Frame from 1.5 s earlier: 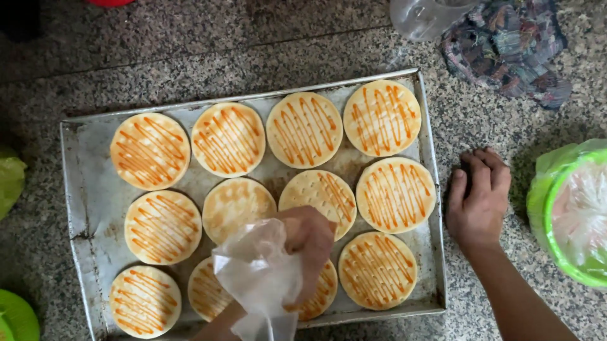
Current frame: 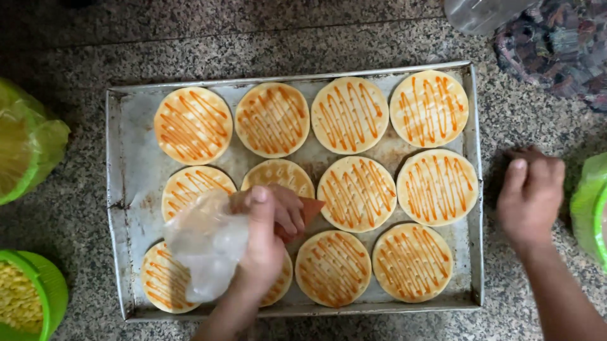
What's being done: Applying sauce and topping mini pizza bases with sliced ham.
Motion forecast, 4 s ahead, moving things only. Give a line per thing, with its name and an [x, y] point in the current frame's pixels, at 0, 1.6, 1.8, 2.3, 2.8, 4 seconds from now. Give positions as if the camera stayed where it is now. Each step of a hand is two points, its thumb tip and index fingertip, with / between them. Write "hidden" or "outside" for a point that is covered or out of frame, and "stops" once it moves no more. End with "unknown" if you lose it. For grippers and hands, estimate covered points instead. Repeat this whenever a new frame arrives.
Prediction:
piping bag of red sauce: [237, 227] [103, 266] [116, 272] [114, 261] [114, 261] outside
left hand: [270, 198]/[292, 227] [185, 238]/[200, 248] [165, 257]/[191, 252] [201, 223]/[216, 247] [174, 215]/[204, 241] [83, 298]/[125, 337]
right hand: [520, 164]/[522, 160] [408, 186]/[403, 183] [402, 185]/[396, 182] [388, 186]/[385, 182] [379, 189]/[375, 184] outside

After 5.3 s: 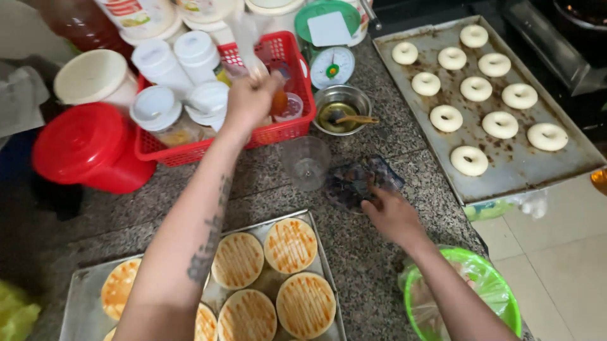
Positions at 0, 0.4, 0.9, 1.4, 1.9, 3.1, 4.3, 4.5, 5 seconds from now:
piping bag of red sauce: [263, 76] [278, 70] [283, 66] stops
green colander of sliced ham: [460, 298] [460, 298] [460, 298] [427, 269] [428, 273] [452, 286] [447, 280] [435, 267] [430, 291]
clear plastic cover bag: [460, 294] [460, 294] [460, 294] [425, 265] [430, 267] [450, 265] [445, 272] [433, 257] [423, 257]
left hand: [280, 77]/[278, 94] [284, 78]/[282, 88] [279, 208]/[280, 200] [405, 322]/[405, 299] [430, 303]/[424, 287] [464, 316]/[450, 278] [427, 334]/[404, 300] [424, 304]/[396, 283] [393, 270]/[384, 271]
right hand: [364, 202]/[375, 192] [369, 192]/[369, 181] [381, 202]/[394, 198] [476, 302]/[481, 284] [455, 304]/[454, 284] [510, 306]/[487, 294] [489, 310]/[507, 264] [473, 283]/[483, 241] [467, 252]/[460, 252]

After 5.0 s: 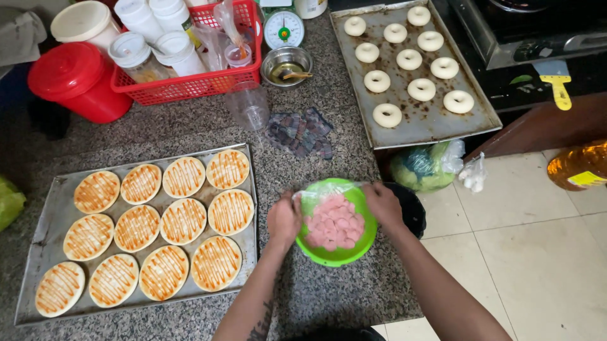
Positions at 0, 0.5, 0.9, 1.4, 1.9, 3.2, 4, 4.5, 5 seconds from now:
green colander of sliced ham: [335, 222] [342, 230] [345, 232] [347, 237] [342, 241] stops
handful of ham slices: hidden hidden hidden hidden hidden [324, 231] [327, 234] [283, 242] [262, 223]
round pink ham slice: hidden hidden hidden hidden hidden hidden hidden [253, 248] [244, 229]
left hand: [299, 196]/[296, 202] [298, 210]/[298, 204] [323, 219]/[319, 191] [309, 203]/[308, 211] [311, 215]/[289, 204] [291, 236]/[291, 216] [297, 236]/[299, 223] [250, 253]/[250, 250] [211, 220]/[214, 223]
right hand: [364, 187]/[366, 193] [365, 185]/[370, 192] [362, 192]/[377, 192] [366, 186]/[367, 206] [375, 196]/[388, 190] [327, 222]/[321, 222] [329, 224]/[331, 222] [276, 233]/[274, 233] [255, 220]/[258, 216]

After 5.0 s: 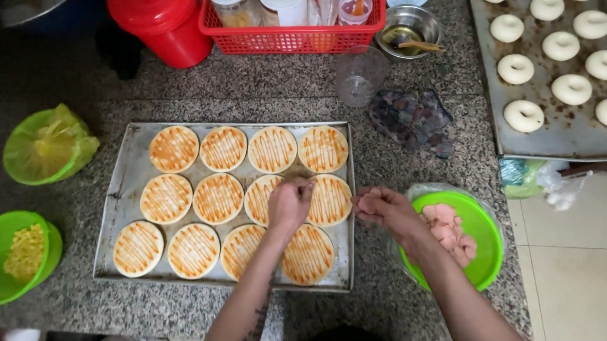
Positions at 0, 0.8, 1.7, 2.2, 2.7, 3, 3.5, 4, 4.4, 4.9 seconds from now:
handful of ham slices: [368, 203] [361, 195] [350, 197] [350, 203] [354, 199] [355, 199] [350, 203] [352, 200] stops
round pink ham slice: [352, 206] [330, 176] stops
round pink ham slice: hidden hidden hidden [342, 197] [325, 187] stops
round pink ham slice: hidden hidden hidden hidden hidden hidden [343, 200] [333, 197] [325, 195] [328, 195]
left hand: [313, 188]/[313, 191] [327, 178]/[321, 181] [324, 191]/[322, 191] [338, 196]/[338, 197] [329, 190]/[326, 194] [324, 187]/[319, 190] [341, 195]/[341, 191] [330, 197]/[329, 197] [328, 200]/[326, 204] [324, 195]/[319, 197]
right hand: [363, 198]/[360, 193] [363, 183]/[360, 190] [357, 183]/[349, 190] [354, 186]/[346, 194] [360, 188]/[353, 193] [358, 191]/[354, 191] [355, 193]/[348, 194] [359, 191]/[352, 192] stops

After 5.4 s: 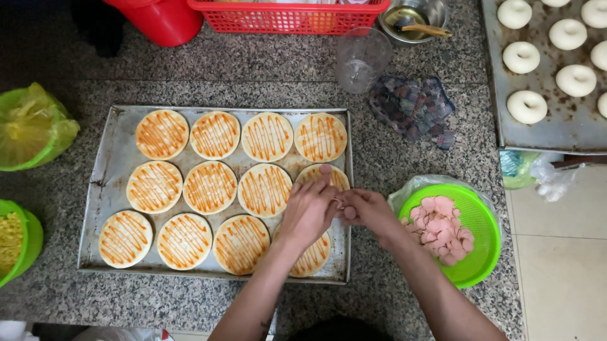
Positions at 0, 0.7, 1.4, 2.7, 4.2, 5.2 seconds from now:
handful of ham slices: [348, 208] [357, 204] [349, 216] [341, 205] [343, 193] [344, 189]
round pink ham slice: [339, 203] [325, 202] hidden hidden [322, 202] [322, 202]
round pink ham slice: hidden hidden [340, 209] hidden [321, 214] [321, 214]
round pink ham slice: hidden hidden hidden [336, 206] hidden [316, 170]
left hand: [336, 205]/[334, 199] [322, 203]/[318, 211] [334, 206]/[329, 204] [332, 207]/[332, 203] [306, 180]/[304, 183] [312, 167]/[306, 169]
right hand: [349, 194]/[341, 198] [356, 193]/[354, 195] [347, 199]/[341, 203] [352, 193]/[342, 190] [342, 183]/[342, 186] [353, 182]/[341, 185]

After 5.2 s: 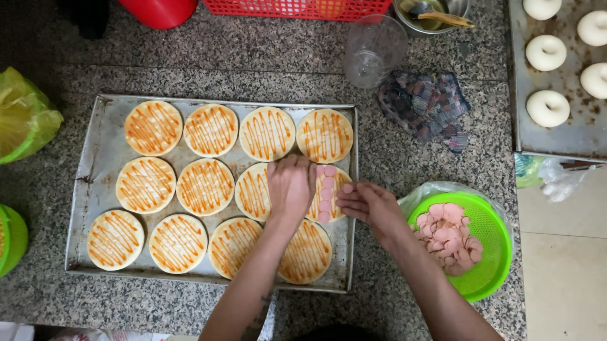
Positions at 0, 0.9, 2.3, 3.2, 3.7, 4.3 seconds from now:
handful of ham slices: hidden hidden [430, 232] [455, 240] [372, 235] [343, 209]
left hand: [315, 168]/[309, 168] [308, 176]/[304, 179] [342, 230]/[335, 230] [437, 283]/[433, 270] [365, 255]/[369, 246] [328, 223]/[332, 222]
right hand: [358, 186]/[345, 188] [351, 188]/[336, 190] [432, 253]/[425, 225] [456, 230]/[433, 222] [371, 226]/[359, 212] [336, 211]/[336, 203]

